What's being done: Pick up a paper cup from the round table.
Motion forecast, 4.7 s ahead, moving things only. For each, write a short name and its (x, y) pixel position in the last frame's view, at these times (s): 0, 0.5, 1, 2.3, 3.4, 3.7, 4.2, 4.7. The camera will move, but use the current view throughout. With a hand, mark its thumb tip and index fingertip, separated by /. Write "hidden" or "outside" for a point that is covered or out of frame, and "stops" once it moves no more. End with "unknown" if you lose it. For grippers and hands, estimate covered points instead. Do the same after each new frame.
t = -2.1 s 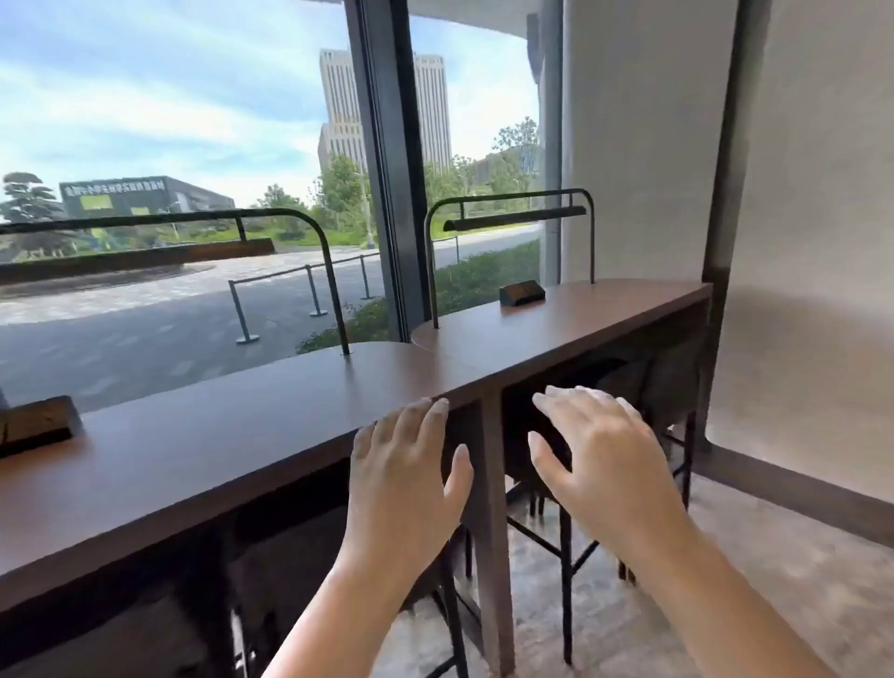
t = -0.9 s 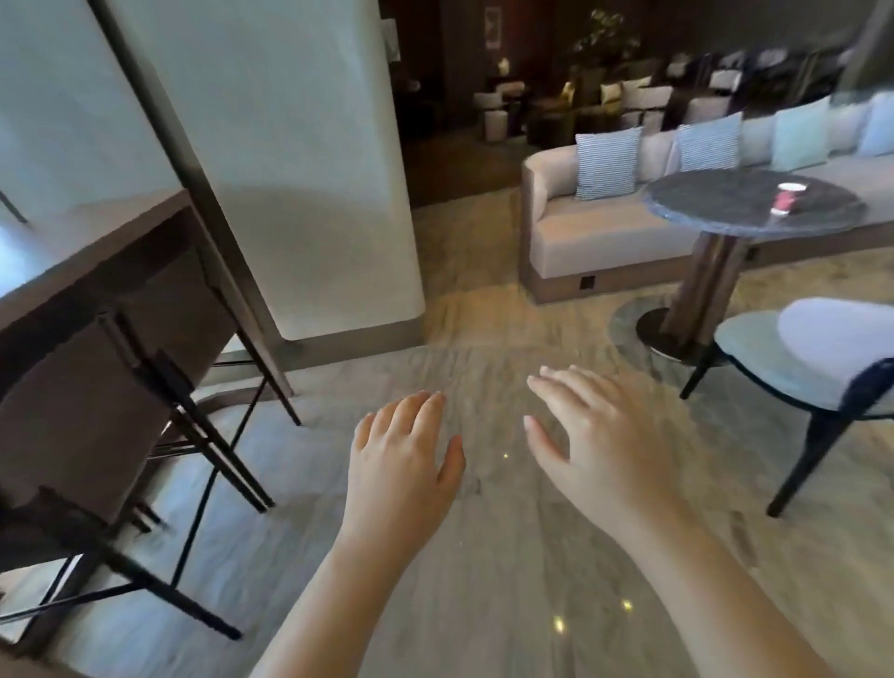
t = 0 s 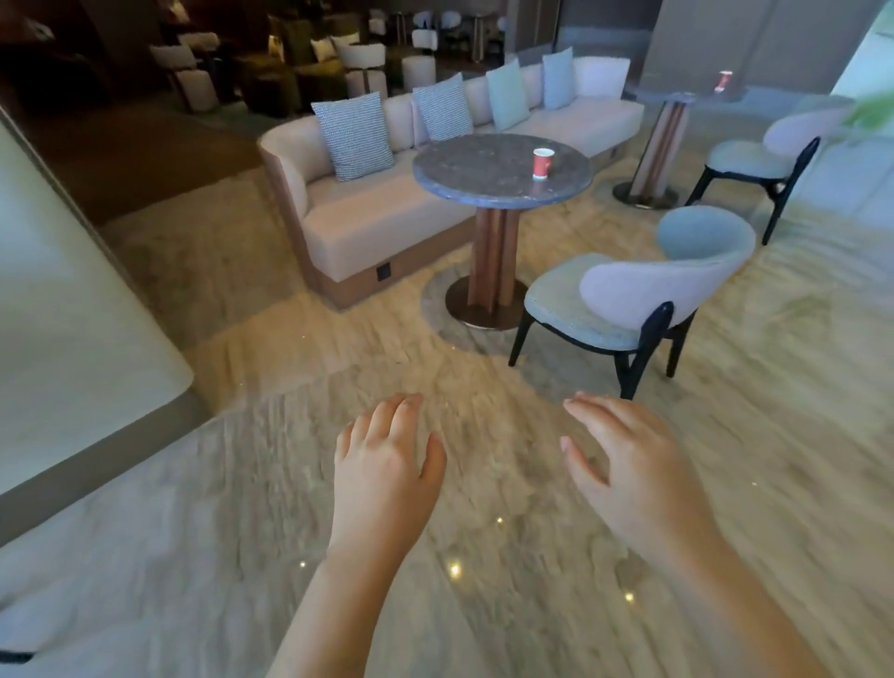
red paper cup: (542, 164) (542, 164) (542, 164) (542, 164) (542, 162) (544, 160) (545, 143) (564, 122)
left hand: (429, 438)/(415, 404) (486, 246)/(478, 229) (461, 198)/(456, 188) (534, 146)/(528, 141) (549, 169)/(535, 160) (552, 167)/(540, 158) (549, 153)/(541, 138) (565, 131)/(565, 120)
right hand: (567, 446)/(571, 411) (586, 250)/(590, 232) (523, 194)/(527, 181) (553, 159)/(558, 157) (551, 194)/(562, 190) (553, 189)/(563, 185) (562, 171)/(568, 169) (578, 156)/(587, 149)

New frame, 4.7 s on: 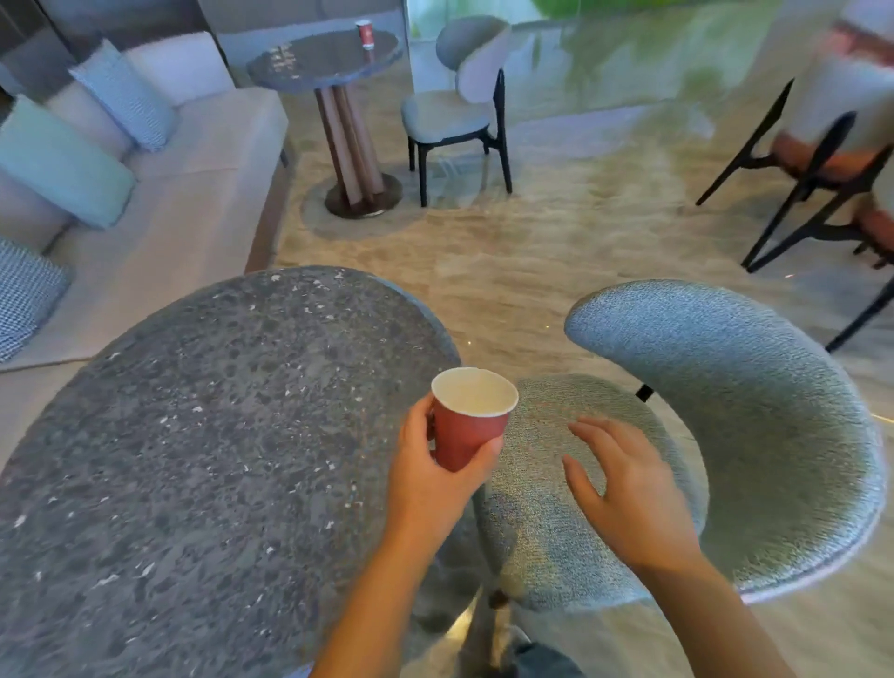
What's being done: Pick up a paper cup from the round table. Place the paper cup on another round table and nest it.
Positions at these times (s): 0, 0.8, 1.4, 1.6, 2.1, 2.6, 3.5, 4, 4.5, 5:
red paper cup: (469, 417) outside outside outside outside outside (657, 30) outside outside (406, 1)
left hand: (503, 446)/(456, 399) outside outside outside outside outside (668, 34)/(640, 39) outside outside/(449, 10) outside/(397, 11)
right hand: (568, 465)/(573, 432) outside outside outside outside outside (680, 45)/(673, 37) (581, 4)/outside (484, 8)/(479, 2) (426, 4)/outside

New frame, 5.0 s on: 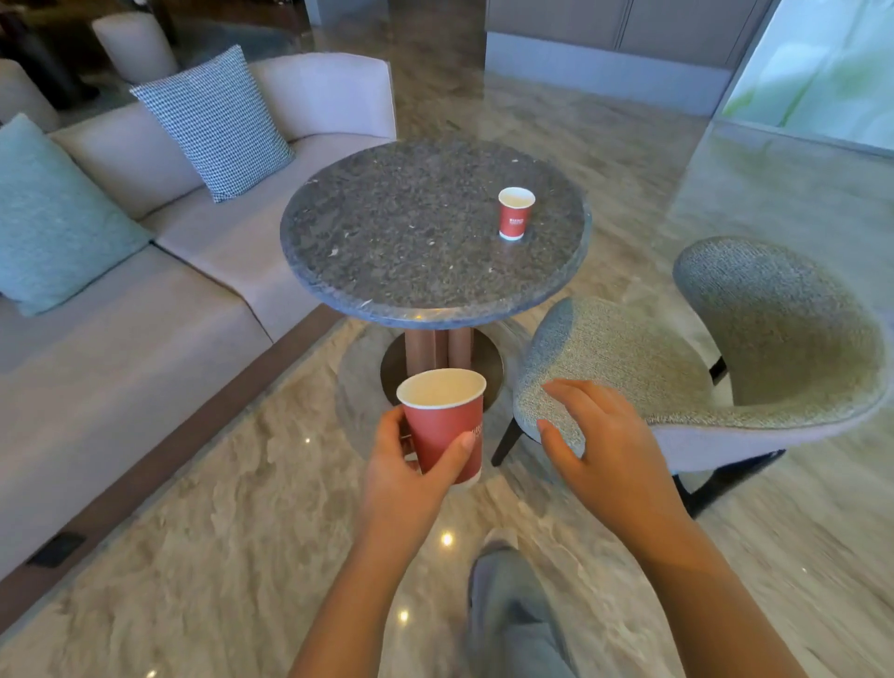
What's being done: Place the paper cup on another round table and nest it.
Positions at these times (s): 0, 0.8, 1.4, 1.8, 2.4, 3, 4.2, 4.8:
red paper cup: (443, 422) (468, 211) (460, 167) (464, 172) (468, 166) (468, 172) (485, 158) (541, 154)
red paper cup: (514, 214) (514, 214) (514, 214) (517, 213) (523, 185) (502, 125) (497, 159) (553, 164)
left hand: (470, 440)/(421, 399) (482, 216)/(452, 202) (471, 170)/(449, 160) (474, 172)/(453, 167) (476, 180)/(461, 153) (474, 186)/(463, 156) (497, 170)/(487, 139) (545, 174)/(545, 136)
right hand: (543, 424)/(550, 389) (533, 217)/(540, 199) (508, 197)/(536, 174) (501, 206)/(533, 187) (507, 176)/(536, 159) (498, 114)/(517, 97) (493, 139)/(503, 129) (577, 146)/(586, 147)

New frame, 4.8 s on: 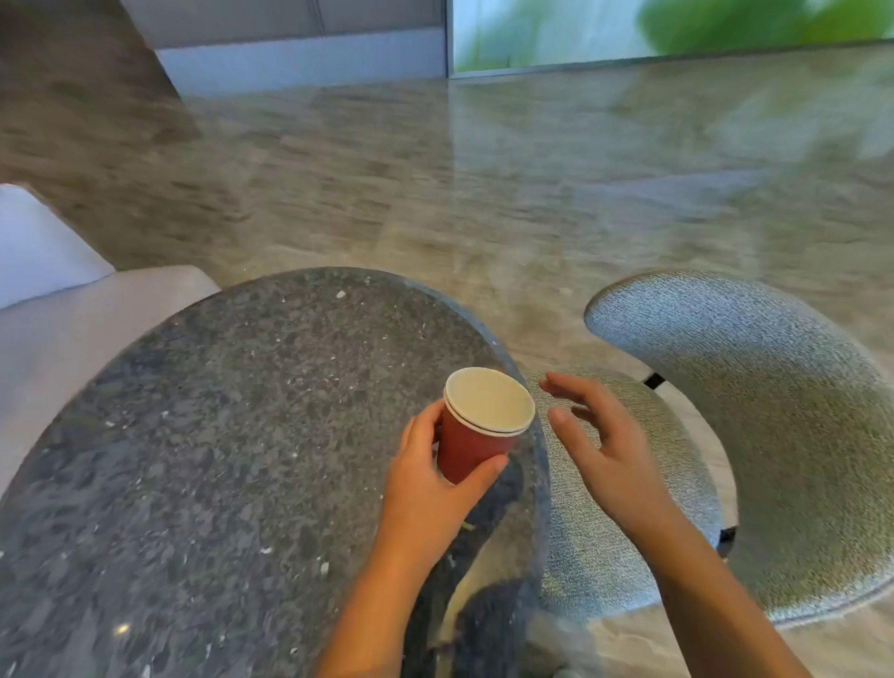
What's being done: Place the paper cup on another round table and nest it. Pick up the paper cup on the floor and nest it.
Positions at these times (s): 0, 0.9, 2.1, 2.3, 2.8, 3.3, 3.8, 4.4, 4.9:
red paper cup: (476, 433) outside hidden hidden hidden hidden hidden hidden hidden
red paper cup: (486, 408) outside hidden hidden hidden hidden hidden hidden hidden
left hand: (503, 461)/(467, 403) outside unknown
right hand: (544, 408)/(538, 375) outside unknown

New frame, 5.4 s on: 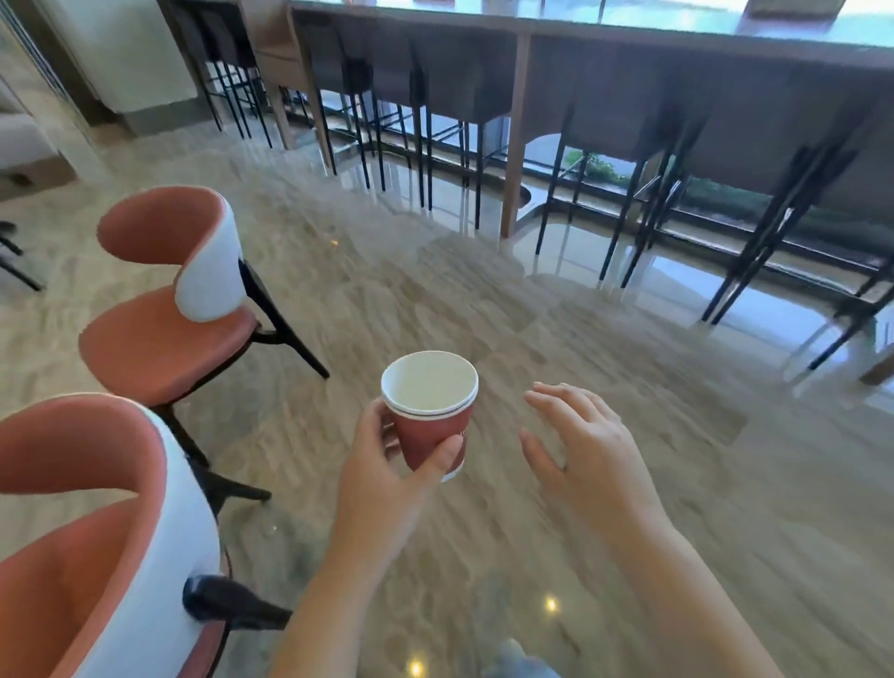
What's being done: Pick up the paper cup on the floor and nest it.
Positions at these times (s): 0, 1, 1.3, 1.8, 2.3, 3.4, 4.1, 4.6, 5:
red paper cup: (430, 418) (320, 161) (331, 113) (311, 84) (215, 68) (84, 64) outside outside outside
red paper cup: (429, 390) (317, 152) (329, 104) (308, 77) (210, 62) (75, 60) outside outside outside
left hand: (466, 443)/(419, 402) (336, 161)/(314, 159) (342, 114)/(325, 112) (322, 82)/(306, 85) (225, 68)/(209, 70) (96, 61)/(76, 67) outside outside outside
right hand: (525, 437)/(531, 403) (372, 163)/(371, 153) (369, 124)/(369, 117) (344, 85)/(343, 81) (247, 68)/(244, 64) (110, 70)/(101, 66) outside outside outside

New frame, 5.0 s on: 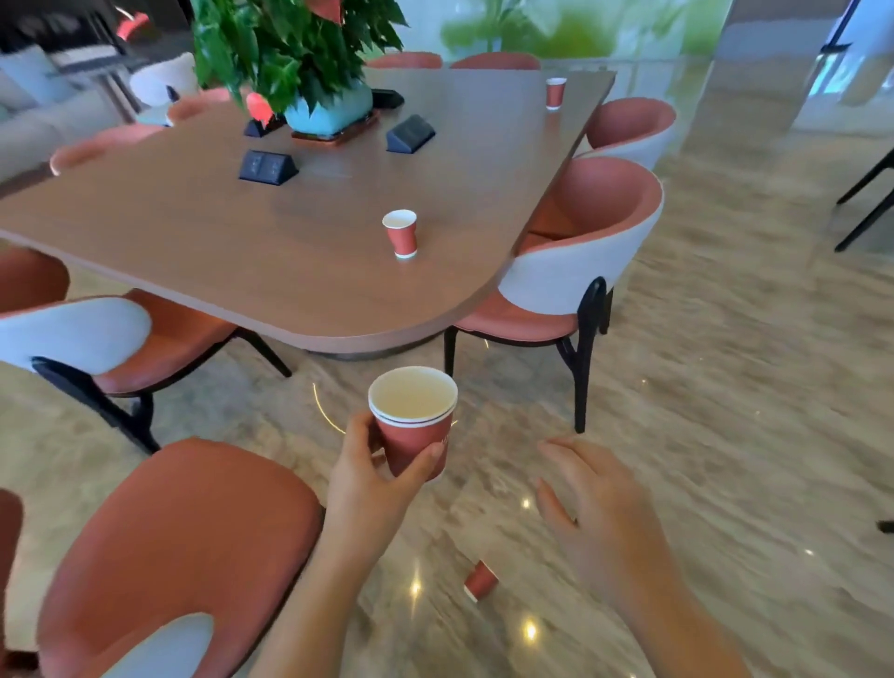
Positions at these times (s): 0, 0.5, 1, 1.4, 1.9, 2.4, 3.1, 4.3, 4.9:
red paper cup: (413, 426) (438, 469) (440, 496) (436, 521) (429, 541) (440, 551) (451, 560) stops
red paper cup: (413, 401) (437, 457) (441, 488) (439, 513) (432, 531) (442, 542) (455, 553) stops
red paper cup: (481, 580) (481, 580) (481, 580) (481, 580) (481, 580) (476, 584) (482, 553) (463, 539) (458, 544)
left hand: (438, 448)/(399, 411) (455, 486)/(430, 461) (452, 507)/(434, 487) (444, 532)/(432, 512) (437, 551)/(423, 529) (447, 562)/(435, 542) (457, 573)/(448, 548) (458, 570)/(449, 545) (460, 567)/(450, 541)
right hand: (539, 486)/(541, 452) (505, 493)/(506, 472) (484, 519)/(487, 502) (473, 533)/(472, 514) (479, 568)/(479, 545) (485, 577)/(480, 569) (489, 552)/(487, 549) (472, 545)/(469, 542) (467, 552)/(464, 540)

